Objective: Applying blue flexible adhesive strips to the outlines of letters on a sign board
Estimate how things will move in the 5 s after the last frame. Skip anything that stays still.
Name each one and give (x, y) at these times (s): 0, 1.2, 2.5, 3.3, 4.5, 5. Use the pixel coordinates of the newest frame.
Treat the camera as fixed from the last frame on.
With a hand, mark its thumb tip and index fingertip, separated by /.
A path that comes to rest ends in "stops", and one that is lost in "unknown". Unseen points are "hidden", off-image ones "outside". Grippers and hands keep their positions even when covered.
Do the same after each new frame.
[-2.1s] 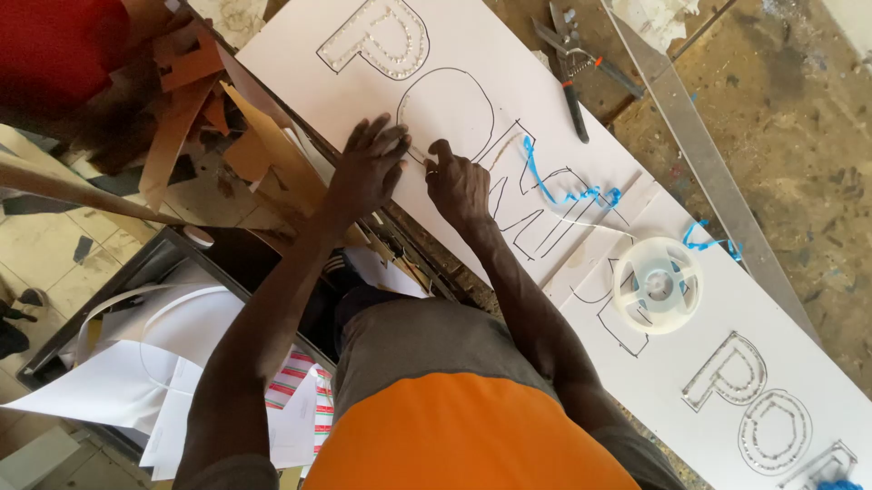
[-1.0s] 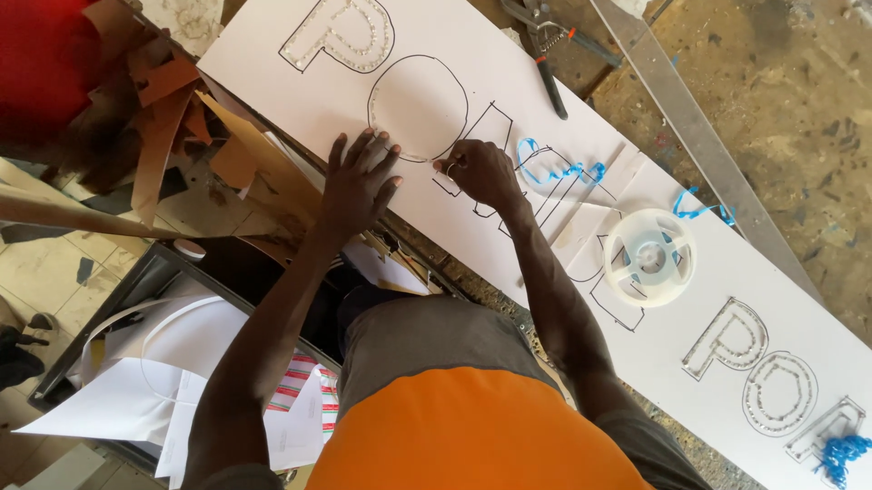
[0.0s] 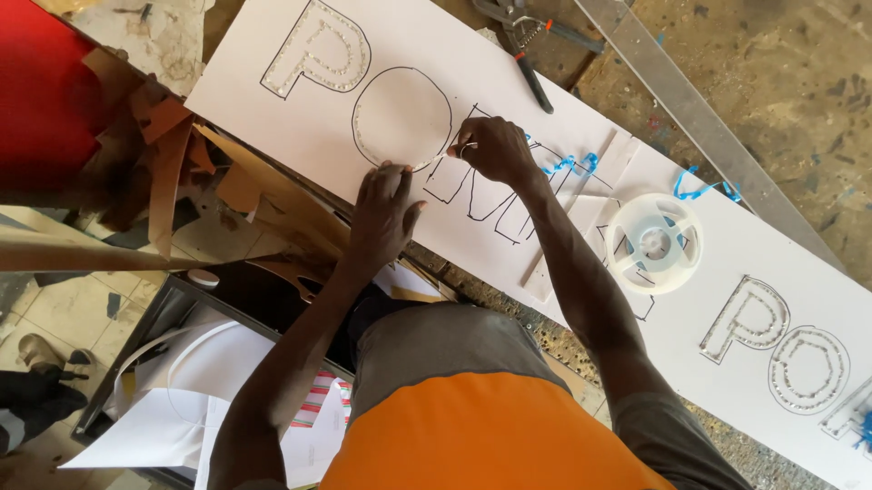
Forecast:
white flexible LED strip: (436, 159) (445, 136) (472, 92) (449, 97) (416, 71) (411, 60)
curly blue backing tape: (565, 163) (565, 163) (523, 119) outside (409, 13) (389, 13)
left hand: (429, 202)/(413, 168) (452, 185)/(439, 152) (477, 93)/(473, 87) (455, 67)/(449, 67) (407, 30)/(396, 24) (389, 3)/(375, 0)
right hand: (453, 151)/(459, 147) (449, 119)/(458, 119) (575, 156)/(568, 153) (461, 135)/(451, 119) (451, 137)/(443, 107) (432, 142)/(442, 106)

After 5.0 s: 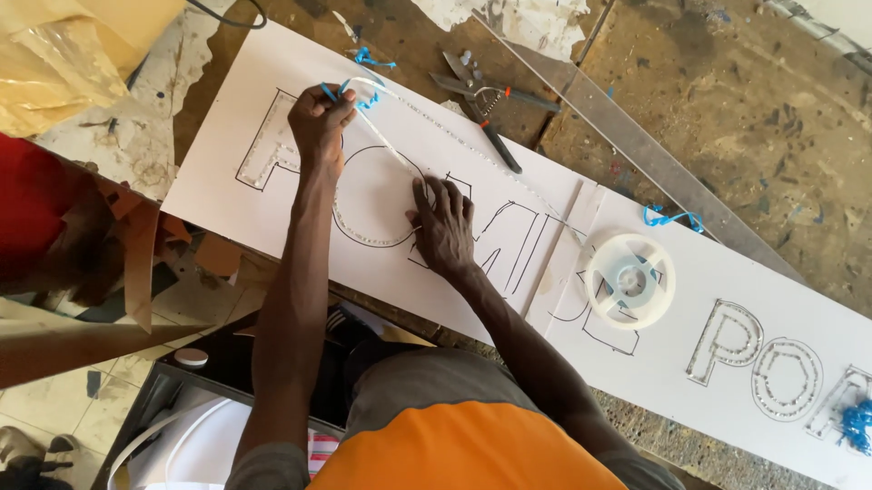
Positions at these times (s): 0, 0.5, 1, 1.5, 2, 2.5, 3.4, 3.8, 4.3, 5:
white flexible LED strip: (381, 140) (380, 140) (373, 144) (363, 146) (356, 153) (360, 156) (331, 217) (339, 159) (335, 168) (340, 160)
curly blue backing tape: (354, 93) (353, 91) (350, 97) (345, 103) (335, 125) (312, 138) (158, 217) (313, 309) stops
left hand: (354, 91)/(340, 89) (347, 103)/(340, 95) (344, 115)/(337, 110) (338, 124)/(330, 115) (338, 146)/(329, 137) (310, 147)/(281, 132) (69, 228)/(52, 223) (330, 175)/(315, 151) (325, 166)/(325, 161) (326, 166)/(318, 167)
right hand: (411, 212)/(417, 180) (408, 209)/(416, 175) (406, 194)/(408, 162) (384, 187)/(388, 152) (381, 174)/(380, 151) (420, 153)/(441, 123) (412, 198)/(415, 160) (363, 220)/(350, 200) (376, 170)/(365, 149) (374, 168)/(361, 151)

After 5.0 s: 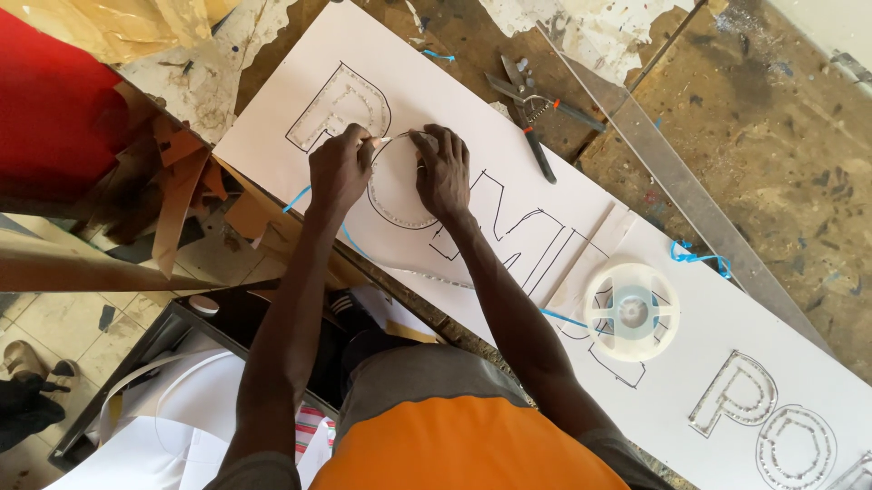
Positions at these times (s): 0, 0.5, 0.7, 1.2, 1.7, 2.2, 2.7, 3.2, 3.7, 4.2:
white flexible LED strip: (390, 137) (387, 141) (385, 144) (373, 160) (371, 176) (359, 181) (375, 209) (380, 201) (378, 167) (385, 173)
left hand: (375, 140)/(368, 140) (369, 150)/(362, 164) (369, 151)/(364, 164) (361, 167)/(358, 182) (361, 185)/(361, 208) (352, 186)/(355, 205) (368, 206)/(375, 224) (333, 178)/(336, 180) (377, 152)/(382, 158) (381, 159)/(377, 147)
right hand: (419, 153)/(411, 133) (423, 158)/(405, 136) (423, 158)/(397, 138) (417, 170)/(382, 144) (433, 165)/(405, 138) (417, 199)/(378, 169) (393, 188)/(385, 179) (378, 197)/(379, 180) (385, 191)/(382, 170) (392, 199)/(392, 174)

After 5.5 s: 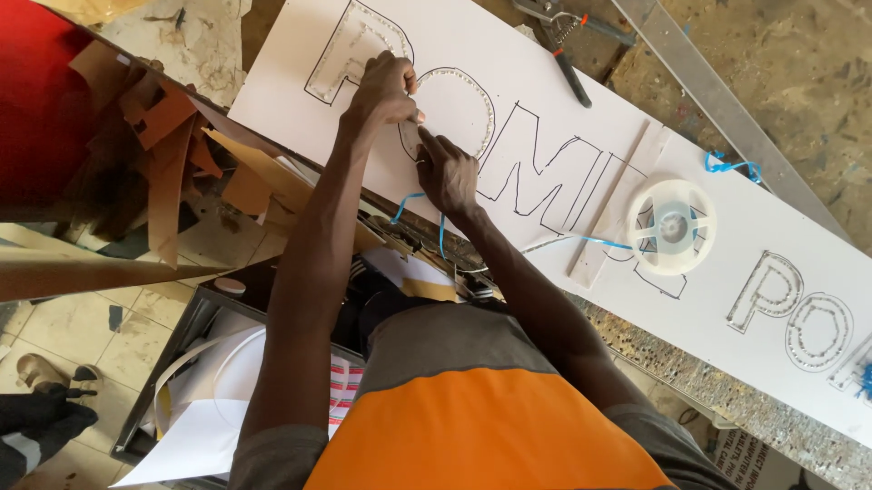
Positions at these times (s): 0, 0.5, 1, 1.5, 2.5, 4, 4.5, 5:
white flexible LED strip: (418, 125) (420, 144) (418, 146) (419, 151) (457, 164) (433, 163) (437, 163) (443, 167)
left hand: (426, 121)/(410, 95) (423, 130)/(411, 109) (419, 129)/(416, 129) (415, 134)/(412, 137) (417, 142)/(417, 140) (409, 165)/(421, 152) (422, 179)/(429, 149) (433, 182)/(440, 157)
right hand: (425, 151)/(418, 127) (430, 171)/(424, 151) (431, 172)/(425, 151) (433, 176)/(421, 159) (601, 148)/(604, 132) (453, 174)/(445, 171) (454, 174)/(445, 171) (467, 172)/(453, 169)

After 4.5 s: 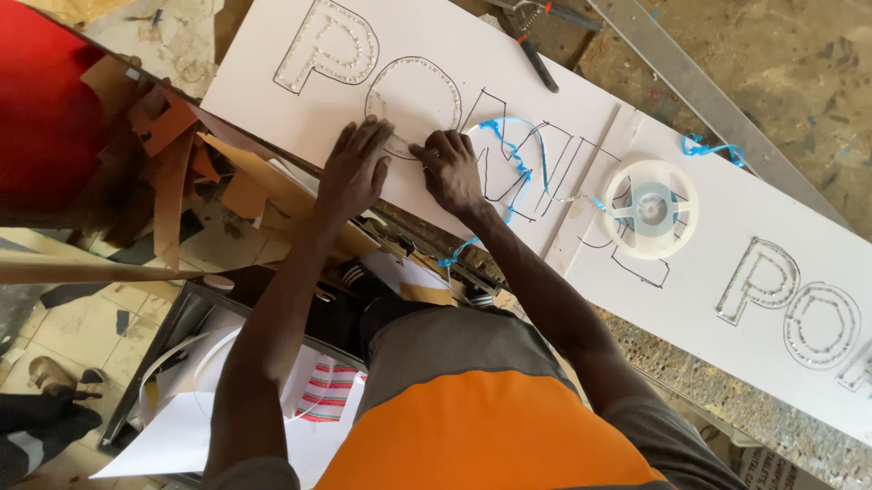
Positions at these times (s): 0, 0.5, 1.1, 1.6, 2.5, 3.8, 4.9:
white flexible LED strip: (403, 143) (409, 148) (419, 150) (449, 150) (443, 140) (457, 107) (470, 65)
left hand: (388, 159)/(393, 128) (399, 162)/(405, 137) (419, 171)/(418, 144) (419, 162)/(422, 142) (424, 145)/(417, 142) (439, 133)/(424, 117) (454, 106)/(437, 106)
right hand: (422, 154)/(412, 152) (435, 152)/(419, 149) (440, 149)/(420, 148) (475, 138)/(460, 151) (470, 136)/(462, 137) (458, 103)/(457, 97) unknown

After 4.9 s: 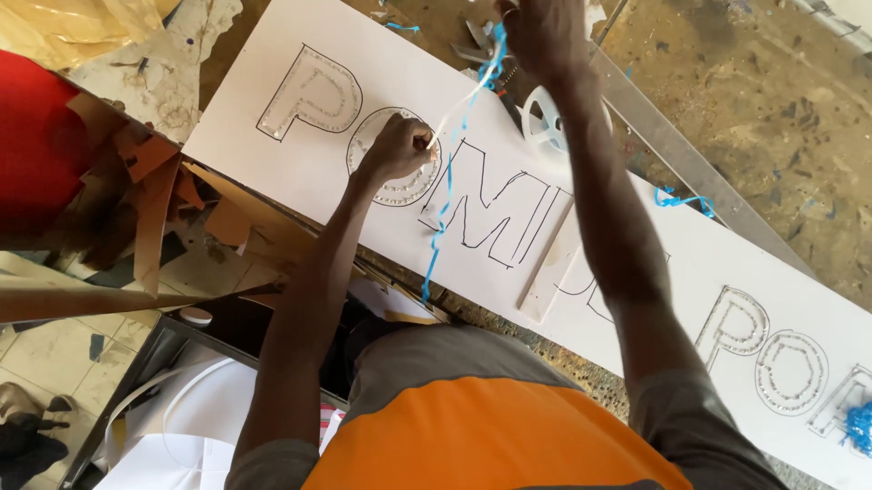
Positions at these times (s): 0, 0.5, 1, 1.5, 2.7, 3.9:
white flexible LED strip: (447, 120) (429, 134) (429, 139) (429, 133) (418, 124) (412, 118)
left hand: (431, 157)/(414, 157) (431, 146)/(426, 136) (434, 134)/(429, 132) (427, 128)/(415, 130) (404, 101)/(399, 71) (393, 98)/(391, 70)

